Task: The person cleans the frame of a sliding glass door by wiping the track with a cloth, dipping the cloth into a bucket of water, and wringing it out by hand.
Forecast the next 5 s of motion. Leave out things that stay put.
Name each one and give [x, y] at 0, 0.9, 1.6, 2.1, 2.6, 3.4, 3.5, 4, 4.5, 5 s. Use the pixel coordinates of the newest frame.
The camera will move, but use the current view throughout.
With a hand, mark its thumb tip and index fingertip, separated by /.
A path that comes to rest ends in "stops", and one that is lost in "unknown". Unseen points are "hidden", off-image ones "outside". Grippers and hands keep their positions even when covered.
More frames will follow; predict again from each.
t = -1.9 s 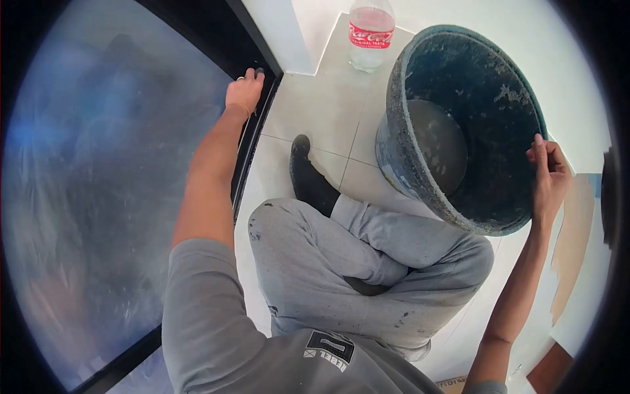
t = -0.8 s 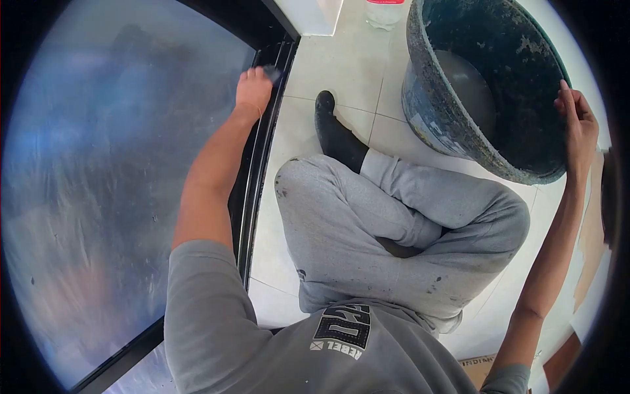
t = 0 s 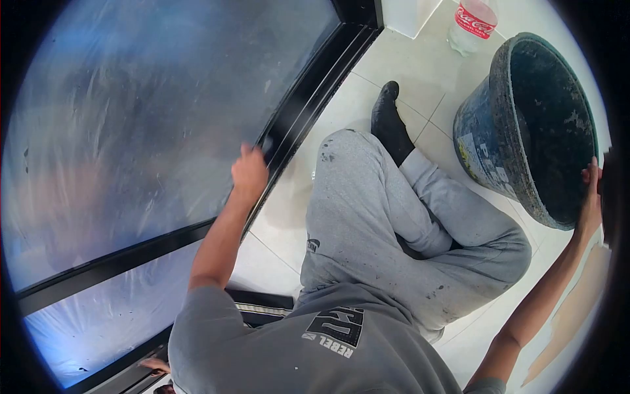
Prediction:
blue, grey and red cloth: [264, 146] [252, 195] [372, 34] [275, 164] [250, 179] [229, 217] [239, 198] [248, 208] [277, 164] [254, 201]
left hand: [259, 162]/[259, 155] [249, 199]/[250, 188] [367, 39]/[367, 40] [274, 181]/[276, 165] [243, 194]/[240, 179] [231, 224]/[225, 218] [235, 214]/[227, 201] [248, 212]/[248, 213] [269, 177]/[268, 168] [250, 210]/[250, 206]

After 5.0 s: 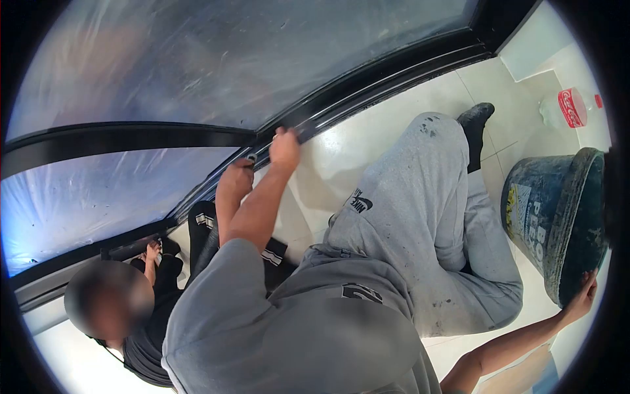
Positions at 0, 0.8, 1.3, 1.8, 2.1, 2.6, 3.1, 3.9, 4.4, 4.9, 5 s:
blue, grey and red cloth: [300, 132] [364, 96] [350, 97] [449, 61] [344, 105] [357, 85] [387, 81] [445, 60] [296, 131] [318, 111] [344, 98]
left hand: [292, 139]/[293, 135] [352, 110]/[356, 104] [339, 104]/[341, 95] [436, 67]/[434, 65] [331, 119]/[336, 110] [347, 98]/[350, 87] [377, 92]/[375, 89] [437, 68]/[439, 59] [297, 147]/[298, 130] [314, 128]/[313, 109] [341, 112]/[343, 95]

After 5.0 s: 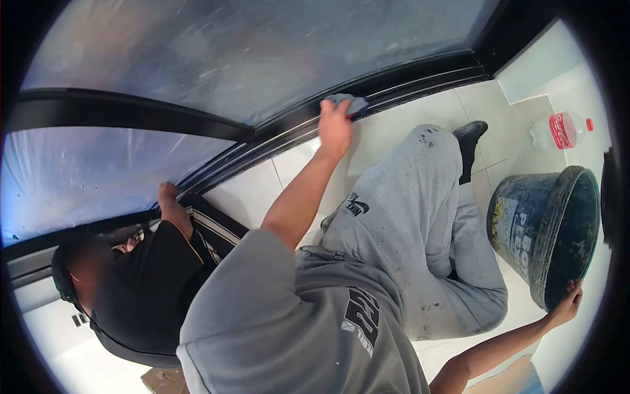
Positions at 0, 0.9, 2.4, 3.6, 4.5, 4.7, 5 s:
blue, grey and red cloth: [348, 104] [238, 147] [236, 173] hidden [466, 127] [485, 102] [438, 133]
left hand: [343, 117]/[347, 101] [247, 154]/[239, 144] [237, 183]/[239, 181] unknown
right hand: [580, 281]/[576, 281] [580, 280]/[575, 280] [569, 244]/[566, 253] [454, 346]/[458, 353] [467, 329]/[473, 331] [472, 333]/[477, 337] [485, 342]/[488, 343]

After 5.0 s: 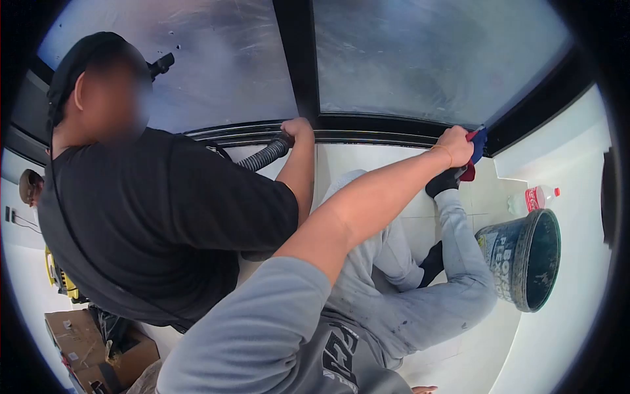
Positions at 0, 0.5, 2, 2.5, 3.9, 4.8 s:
blue, grey and red cloth: [474, 150] [479, 201] [420, 238] [421, 239] [484, 195] [401, 105]
left hand: [471, 143]/[469, 143] [472, 197]/[467, 197] [433, 234]/[432, 231] [434, 235]/[436, 232] [470, 166]/[455, 172] [389, 111]/[382, 97]
right hand: [454, 369]/[453, 374] [509, 260]/[510, 259] [439, 224]/[451, 212] [441, 224]/[454, 214] [493, 199]/[488, 190] [469, 196]/[465, 193]

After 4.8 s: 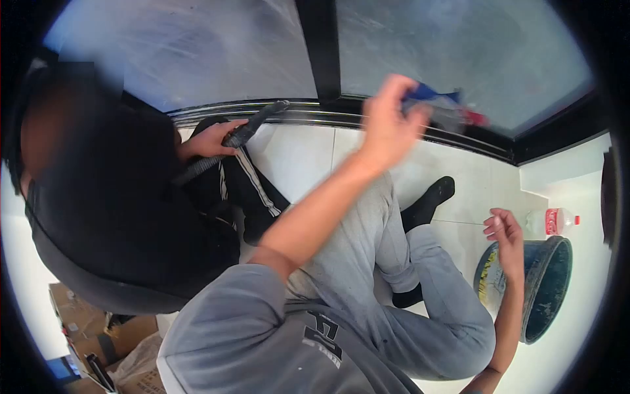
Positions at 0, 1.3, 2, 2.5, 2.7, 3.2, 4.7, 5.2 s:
blue, grey and red cloth: [438, 104] [356, 120] [292, 113] [313, 120] [318, 121] [388, 121] [374, 117] [384, 110]
left hand: [422, 110]/[416, 91] [354, 125]/[357, 123] [294, 119]/[296, 112] [309, 125]/[306, 119] [316, 128]/[317, 118] [378, 124]/[385, 116] [366, 120]/[369, 114] [380, 117]/[381, 105]
right hand: [495, 219]/[491, 212] [472, 236]/[466, 236] [475, 235]/[470, 234] [473, 236]/[468, 234] [470, 238]/[466, 234] stops

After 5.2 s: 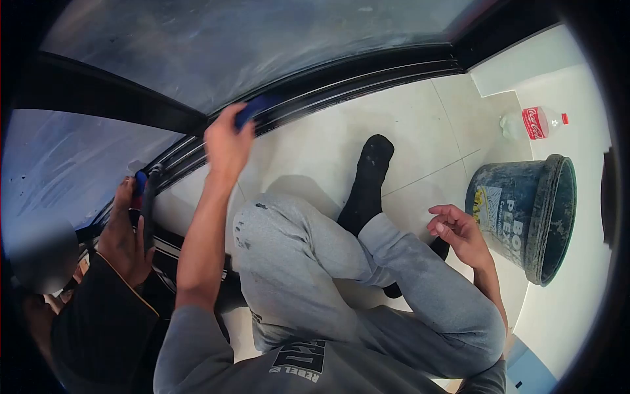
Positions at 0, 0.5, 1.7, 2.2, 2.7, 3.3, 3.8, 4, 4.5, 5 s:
blue, grey and red cloth: [251, 110] [334, 80] [278, 99] [388, 71] [237, 127] [366, 83] [576, 230] [542, 206] [529, 216] [515, 226]
left hand: [250, 123]/[244, 108] [365, 75]/[363, 72] [270, 112]/[268, 94] [374, 74]/[373, 74] [233, 138]/[234, 132] [352, 103]/[351, 87] [569, 263]/[579, 242] [537, 268]/[531, 263] [524, 292]/[517, 285] [518, 298]/[511, 291]
right hand: [436, 227]/[432, 214] [437, 227]/[434, 212] [444, 228]/[441, 210] [443, 226]/[440, 210] [442, 228]/[438, 212] [518, 297]/[540, 251] [566, 241]/[579, 215] [537, 220]/[538, 201] [511, 232]/[511, 219] [512, 215]/[510, 209]

